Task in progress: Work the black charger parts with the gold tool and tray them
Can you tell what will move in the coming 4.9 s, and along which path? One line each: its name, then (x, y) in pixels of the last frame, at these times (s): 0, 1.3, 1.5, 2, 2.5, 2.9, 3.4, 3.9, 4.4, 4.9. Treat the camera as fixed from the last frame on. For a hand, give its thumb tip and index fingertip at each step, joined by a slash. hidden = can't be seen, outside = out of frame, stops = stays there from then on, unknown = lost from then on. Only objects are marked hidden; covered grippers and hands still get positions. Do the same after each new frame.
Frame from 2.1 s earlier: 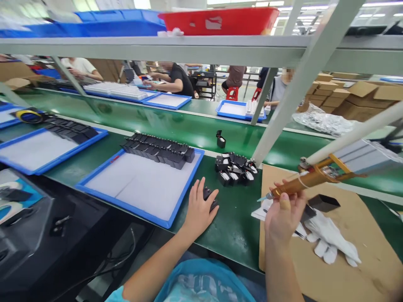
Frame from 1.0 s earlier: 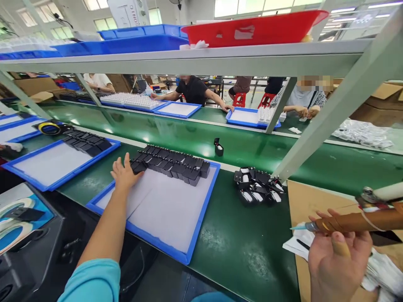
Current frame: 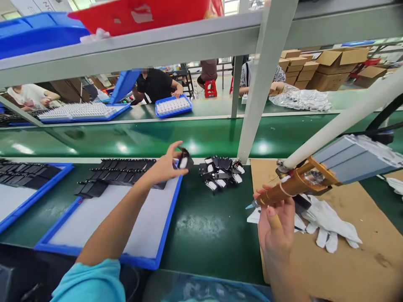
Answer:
gold glue dispenser tool: (309, 179) (286, 202) (286, 204) (277, 205) (277, 204) (290, 193) (294, 191) (295, 192) (293, 190) (294, 188)
black charger: (184, 161) (199, 241) (201, 242) (206, 238) (207, 236) (197, 226) (195, 231) (201, 228) (144, 207) (142, 209)
left hand: (187, 169)/(181, 142) (207, 244)/(203, 230) (208, 246)/(203, 232) (215, 241)/(209, 229) (214, 238)/(210, 226) (207, 228)/(206, 211) (202, 229)/(209, 210) (208, 230)/(208, 218) (145, 201)/(139, 186) (218, 189)/(205, 167)
right hand: (269, 205)/(279, 189) (249, 235)/(235, 207) (249, 236)/(236, 214) (247, 243)/(230, 204) (253, 243)/(232, 204) (266, 225)/(250, 198) (273, 221)/(258, 198) (278, 218)/(263, 198) (275, 215)/(264, 201) (278, 217)/(265, 202)

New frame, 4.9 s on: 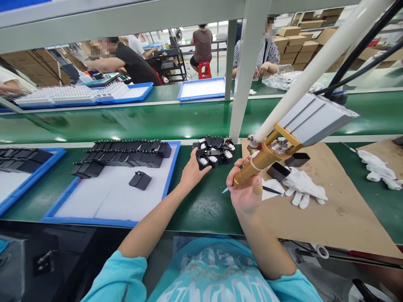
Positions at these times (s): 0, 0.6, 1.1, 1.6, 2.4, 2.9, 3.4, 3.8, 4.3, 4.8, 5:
gold glue dispenser tool: (271, 151) (272, 150) (268, 153) (255, 153) (251, 153) (254, 151) (267, 151) (271, 152) stops
black charger: (203, 162) (196, 189) (199, 194) (197, 203) (200, 202) (199, 199) (198, 195) (198, 199) (198, 196) (202, 196) (191, 198)
left hand: (211, 166)/(198, 147) (201, 198)/(199, 172) (205, 199)/(202, 181) (203, 203)/(198, 194) (210, 203)/(203, 195) (206, 204)/(204, 190) (203, 192)/(209, 183) (204, 196)/(206, 188) (204, 192)/(205, 192) (204, 198)/(204, 190) (188, 187)/(196, 186)
right hand: (256, 175)/(248, 166) (257, 176)/(248, 166) (252, 178)/(243, 165) (234, 179)/(226, 160) (230, 180)/(220, 166) (241, 179)/(226, 167) (253, 176)/(242, 166) (256, 176)/(245, 165) (254, 177)/(246, 167) stops

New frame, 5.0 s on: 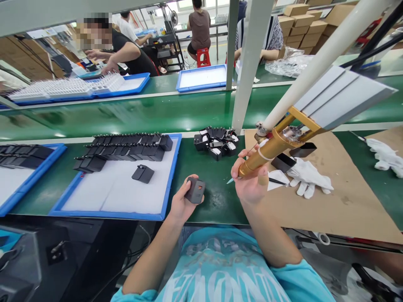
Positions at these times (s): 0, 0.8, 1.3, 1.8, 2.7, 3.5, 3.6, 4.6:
gold glue dispenser tool: (281, 141) (284, 140) (285, 141) (290, 138) (285, 143) (287, 137) stops
black charger: (143, 174) (151, 177) (172, 194) (179, 194) (152, 171) (106, 164) stops
black charger: (195, 190) (144, 173) (163, 199) (170, 206) (147, 175) (96, 165) stops
left hand: (191, 179)/(199, 178) (155, 176)/(151, 169) (145, 192)/(160, 184) (152, 213)/(162, 196) (149, 172)/(145, 164) (129, 154)/(110, 142) (149, 153)/(140, 139) (200, 208)/(198, 199)
right hand: (263, 165)/(254, 157) (262, 167)/(254, 149) (261, 166)/(258, 147) (260, 163)/(261, 147) (259, 165)/(261, 147) (257, 165)/(258, 149) (258, 165)/(258, 149) (258, 164)/(261, 151)

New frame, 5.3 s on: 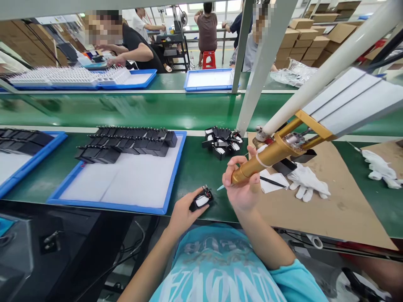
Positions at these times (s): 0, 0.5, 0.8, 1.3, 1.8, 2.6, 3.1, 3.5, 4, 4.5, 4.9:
gold glue dispenser tool: (286, 145) (287, 147) (286, 149) (282, 150) (289, 145) (295, 143) (295, 141) (295, 140) (290, 143) stops
black charger: (201, 200) (203, 198) (203, 197) (210, 197) (203, 193) (205, 193) (205, 191) (179, 181) (148, 168) stops
black charger: hidden hidden hidden hidden (220, 152) (220, 152) (220, 152) (220, 152) (220, 152) (213, 156) (204, 186)
left hand: (205, 206)/(204, 189) (208, 203)/(206, 189) (210, 201)/(207, 187) (217, 199)/(216, 187) (208, 196)/(206, 180) (210, 192)/(214, 188) (201, 179)/(203, 178) (174, 173)/(176, 167) (204, 162)/(191, 142) (216, 163)/(207, 141) (205, 195)/(201, 166)
right hand: (256, 172)/(245, 163) (255, 177)/(238, 168) (257, 179)/(241, 157) (247, 180)/(231, 169) (265, 174)/(248, 154) (273, 169)/(258, 144) (269, 168)/(262, 143) (270, 167)/(264, 144) (270, 167)/(260, 153) stops

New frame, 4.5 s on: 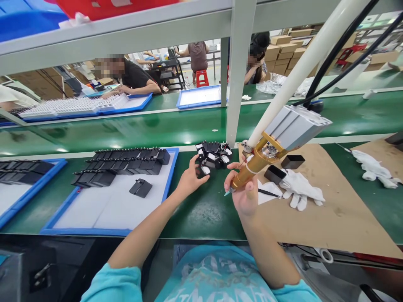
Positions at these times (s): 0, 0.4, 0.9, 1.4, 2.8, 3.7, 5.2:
gold glue dispenser tool: (263, 155) (263, 155) (265, 152) (265, 153) (264, 153) (247, 161) (249, 156)
black charger: (203, 170) (194, 203) (197, 214) (200, 209) (194, 202) (197, 208) (195, 202)
left hand: (208, 176)/(198, 155) (198, 212)/(193, 181) (203, 227)/(207, 214) (211, 220)/(204, 198) (201, 210)/(196, 187) (204, 211)/(199, 202) (199, 208)/(200, 191)
right hand: (249, 181)/(241, 168) (248, 181)/(241, 166) (247, 180)/(242, 161) (246, 180)/(241, 162) (243, 181)/(240, 161) (233, 185)/(217, 168) (234, 184)/(221, 175)

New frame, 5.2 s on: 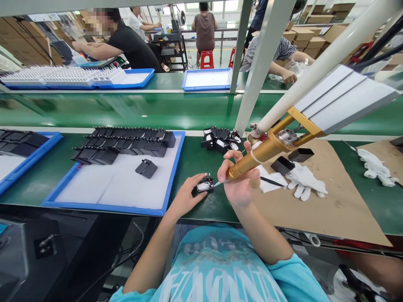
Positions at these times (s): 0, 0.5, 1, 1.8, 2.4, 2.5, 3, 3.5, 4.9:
gold glue dispenser tool: (277, 141) (288, 139) stops
black charger: (203, 186) (198, 179) (197, 176) (198, 178) (199, 179) (199, 180) (199, 186) (199, 187) (202, 193)
left hand: (204, 192)/(206, 176) (203, 186)/(194, 168) (202, 181)/(198, 166) (203, 183)/(200, 169) (203, 184)/(201, 170) (203, 184)/(201, 170) (204, 195)/(199, 176) (199, 195)/(195, 180) (202, 198)/(208, 178)
right hand: (257, 168)/(240, 159) (270, 162)/(254, 155) (270, 164)/(256, 154) stops

